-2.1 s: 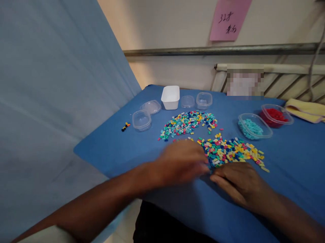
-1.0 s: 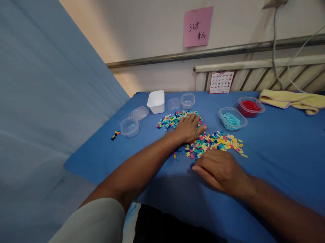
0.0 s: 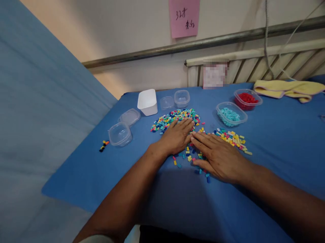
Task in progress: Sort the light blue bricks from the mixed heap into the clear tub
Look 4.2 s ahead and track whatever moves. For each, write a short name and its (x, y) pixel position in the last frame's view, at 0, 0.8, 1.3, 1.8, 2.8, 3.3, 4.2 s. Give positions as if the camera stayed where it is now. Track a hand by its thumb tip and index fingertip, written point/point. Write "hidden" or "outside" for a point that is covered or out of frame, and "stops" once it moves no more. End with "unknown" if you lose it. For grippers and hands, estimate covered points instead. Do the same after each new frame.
heap of mixed colored bricks: (199, 135) (198, 136) (197, 137) (200, 138) (207, 140) stops
left hand: (194, 136)/(194, 124) (181, 133)/(178, 122) (174, 126)/(169, 117) (187, 131)/(180, 120) (168, 146)/(172, 143) (167, 147)/(170, 147) (175, 142)/(178, 142)
right hand: (194, 163)/(191, 141) (199, 176)/(194, 148) (204, 160)/(202, 136) (198, 180)/(192, 151) (187, 209)/(181, 203) (188, 205)/(180, 200) (187, 204)/(178, 198)

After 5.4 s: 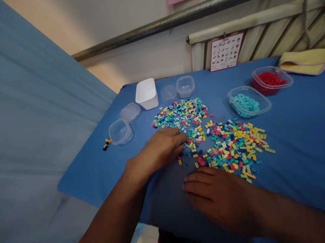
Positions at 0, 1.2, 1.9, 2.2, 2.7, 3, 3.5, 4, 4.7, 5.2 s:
light blue brick: hidden hidden hidden hidden hidden hidden hidden hidden (199, 117) (247, 93)
left hand: (184, 147)/(187, 144) (217, 120)/(216, 120) (219, 96)/(222, 97) (190, 123)/(193, 124) (191, 128)/(194, 129) (191, 128)/(196, 126) (195, 131)/(195, 135) (194, 130)/(193, 134) (201, 118)/(199, 118) (247, 96)/(252, 94)
right hand: (193, 207)/(184, 199) (196, 205)/(188, 202) (195, 203)/(193, 201) (196, 206)/(189, 202) (195, 205)/(188, 201) (195, 205)/(188, 201) (195, 205)/(188, 202) (195, 205)/(188, 202) (196, 206)/(189, 201) (195, 203)/(195, 199)

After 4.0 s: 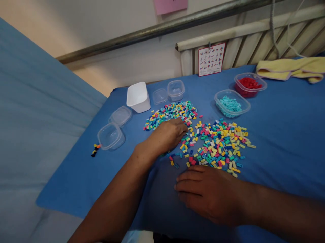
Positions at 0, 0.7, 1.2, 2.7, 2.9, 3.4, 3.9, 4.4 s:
light blue brick: hidden (189, 119) (230, 97) hidden hidden hidden hidden hidden
left hand: (185, 132)/(185, 135) (190, 120)/(189, 120) (230, 99)/(234, 98) (169, 139)/(169, 135) (170, 140)/(171, 135) (171, 139)/(169, 139) (168, 139)/(170, 137) (171, 132)/(173, 131)
right hand: (188, 205)/(181, 203) (189, 206)/(182, 202) (187, 203)/(188, 200) (188, 206)/(178, 201) (187, 206)/(178, 201) (187, 206)/(178, 201) (187, 206)/(179, 201) (187, 206)/(180, 202)

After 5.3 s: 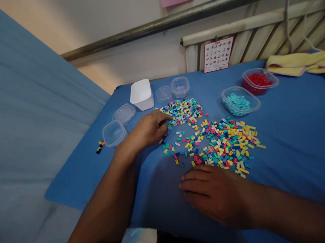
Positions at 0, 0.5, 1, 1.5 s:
left hand: (165, 125)/(173, 123) (168, 130)/(173, 131) (169, 127)/(173, 129) (178, 130)/(180, 130)

